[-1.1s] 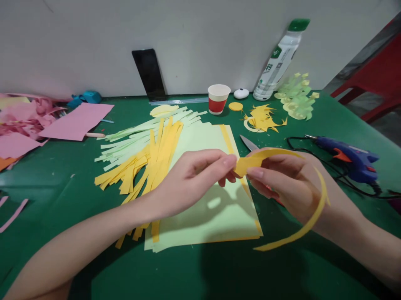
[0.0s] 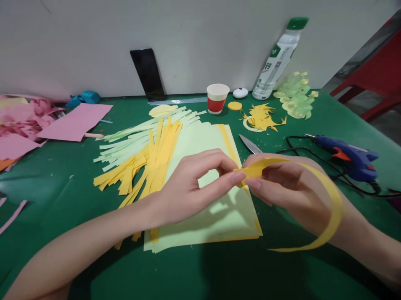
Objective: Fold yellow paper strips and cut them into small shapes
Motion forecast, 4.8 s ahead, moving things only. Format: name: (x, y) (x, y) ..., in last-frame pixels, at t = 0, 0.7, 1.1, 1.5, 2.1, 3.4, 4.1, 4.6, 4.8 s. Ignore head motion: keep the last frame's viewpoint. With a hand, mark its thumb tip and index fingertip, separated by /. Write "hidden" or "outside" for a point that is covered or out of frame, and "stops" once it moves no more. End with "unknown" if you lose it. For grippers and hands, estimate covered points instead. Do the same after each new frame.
yellow paper strip: (304, 167) (250, 214) (222, 206) (217, 198) (223, 206) (229, 198) (192, 176) (269, 207) (285, 199)
left hand: (244, 174)/(239, 192) (236, 179)/(256, 184) (247, 176)/(244, 189) (243, 174)/(238, 186) (251, 185)/(242, 200) (237, 174)/(237, 176) (244, 179)/(240, 183) (241, 177)/(254, 176) (245, 185)/(259, 179)
right hand: (242, 179)/(251, 192) (245, 167)/(245, 191) (246, 174)/(253, 187) (254, 165)/(253, 185) (251, 174)/(259, 199) (238, 176)/(248, 198) (238, 185)/(240, 210) (242, 179)/(263, 207) (252, 179)/(278, 205)

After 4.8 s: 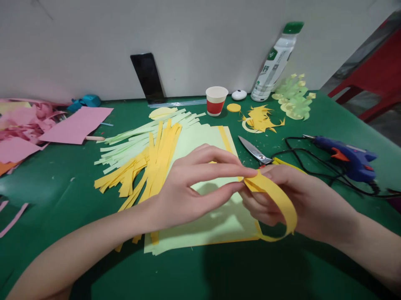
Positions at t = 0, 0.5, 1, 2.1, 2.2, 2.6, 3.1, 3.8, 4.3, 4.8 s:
yellow paper strip: (282, 200) (290, 218) (287, 201) (295, 212) (291, 216) (288, 195) (307, 188) (306, 180) (277, 174) (245, 172)
left hand: (243, 187)/(256, 181) (242, 184)/(250, 183) (233, 164)/(239, 180) (244, 188)/(234, 215) (244, 188)/(232, 212) (235, 171)/(228, 196) (237, 179)/(264, 180) (241, 194)/(248, 200) (238, 182)/(241, 194) (231, 174)/(235, 179)
right hand: (249, 181)/(275, 206) (242, 180)/(241, 197) (242, 174)/(251, 197) (237, 188)/(257, 212) (236, 190)/(269, 208) (236, 183)/(244, 191) (237, 179)/(239, 188) (242, 196)/(244, 195) (242, 179)/(233, 177) (254, 174)/(251, 178)

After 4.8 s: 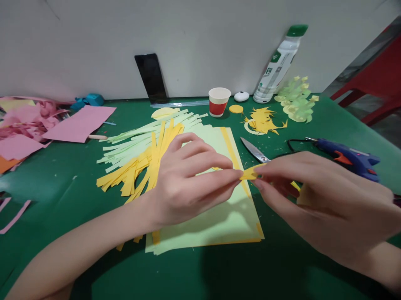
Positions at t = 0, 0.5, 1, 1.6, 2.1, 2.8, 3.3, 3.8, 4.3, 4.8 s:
yellow paper strip: (249, 173) (251, 178) (240, 179) (250, 164) (240, 154) (240, 162) (239, 163) (232, 153) (223, 152) (232, 153)
left hand: (236, 174)/(239, 179) (239, 184)/(247, 196) unknown
right hand: (258, 175)/(256, 179) (264, 186)/(265, 196) (251, 194)/(246, 220) (247, 188)/(255, 215) (238, 186)/(250, 212) (233, 196)/(249, 217) (235, 193)/(264, 230) (234, 183)/(232, 209) (253, 159)/(250, 187) (241, 183)/(259, 188)

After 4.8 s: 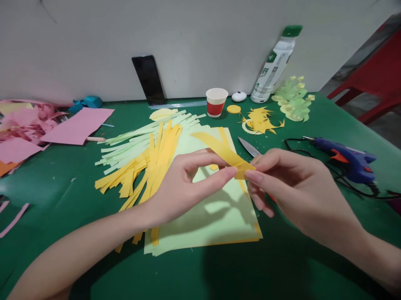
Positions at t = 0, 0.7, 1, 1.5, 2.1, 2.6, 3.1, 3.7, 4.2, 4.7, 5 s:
yellow paper strip: (227, 153) (226, 148) (225, 224) (259, 204) (216, 132) (221, 146) (233, 160) (235, 154) (239, 146) (250, 152) (246, 155)
left hand: (234, 169)/(236, 178) (233, 177)/(240, 183) (230, 177)/(252, 185) (231, 176)/(248, 175) (236, 170)/(234, 182) (237, 169)/(235, 186) (242, 177)/(238, 197) (240, 169)/(240, 188) (238, 179)/(234, 189) (243, 183)/(236, 192) (243, 184)/(238, 205)
right hand: (236, 183)/(254, 188) (230, 189)/(242, 208) (239, 181)/(249, 200) (235, 175)/(253, 198) (233, 179)/(251, 202) (233, 182)/(249, 212) (236, 187)/(248, 218) (239, 178)/(236, 201) (239, 179)/(247, 186) (239, 178)/(248, 173) (239, 179)/(246, 178)

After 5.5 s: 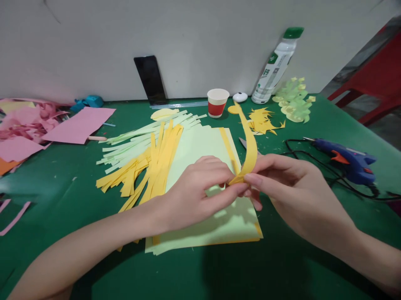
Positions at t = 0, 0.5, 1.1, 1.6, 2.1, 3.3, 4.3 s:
yellow paper strip: (251, 152) (252, 160) (237, 216) (226, 146) (210, 146) (209, 146) (217, 199)
left hand: (248, 188)/(237, 204) (238, 182)/(234, 212) (236, 163)/(225, 199) (237, 173)/(234, 187) (241, 179)/(247, 189) (238, 176)/(242, 189) (240, 181)/(255, 178)
right hand: (240, 184)/(248, 182) (239, 183)/(243, 189) (248, 175)/(244, 184) (240, 181)/(244, 187) (250, 178)/(252, 184) (242, 184)/(252, 203) (241, 181)/(257, 213)

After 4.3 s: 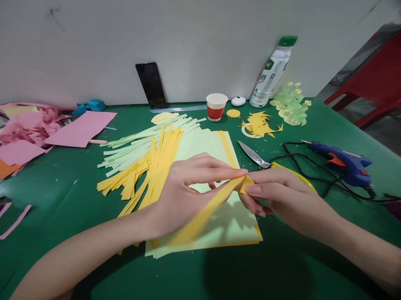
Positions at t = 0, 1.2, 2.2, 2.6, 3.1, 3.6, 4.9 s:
yellow paper strip: (216, 202) (256, 145) (263, 143) (268, 147) (262, 153) (268, 209) (220, 165)
left hand: (238, 184)/(252, 180) (240, 184)/(243, 195) (241, 178)/(237, 190) (237, 176)/(238, 191) (244, 188)/(243, 204) (240, 183)/(242, 205) (236, 178)/(239, 181)
right hand: (238, 184)/(255, 215) (235, 185)/(245, 185) (237, 177)/(249, 178) (238, 179)/(246, 178) (236, 184)/(243, 183) (245, 179)/(232, 179) (239, 184)/(244, 199)

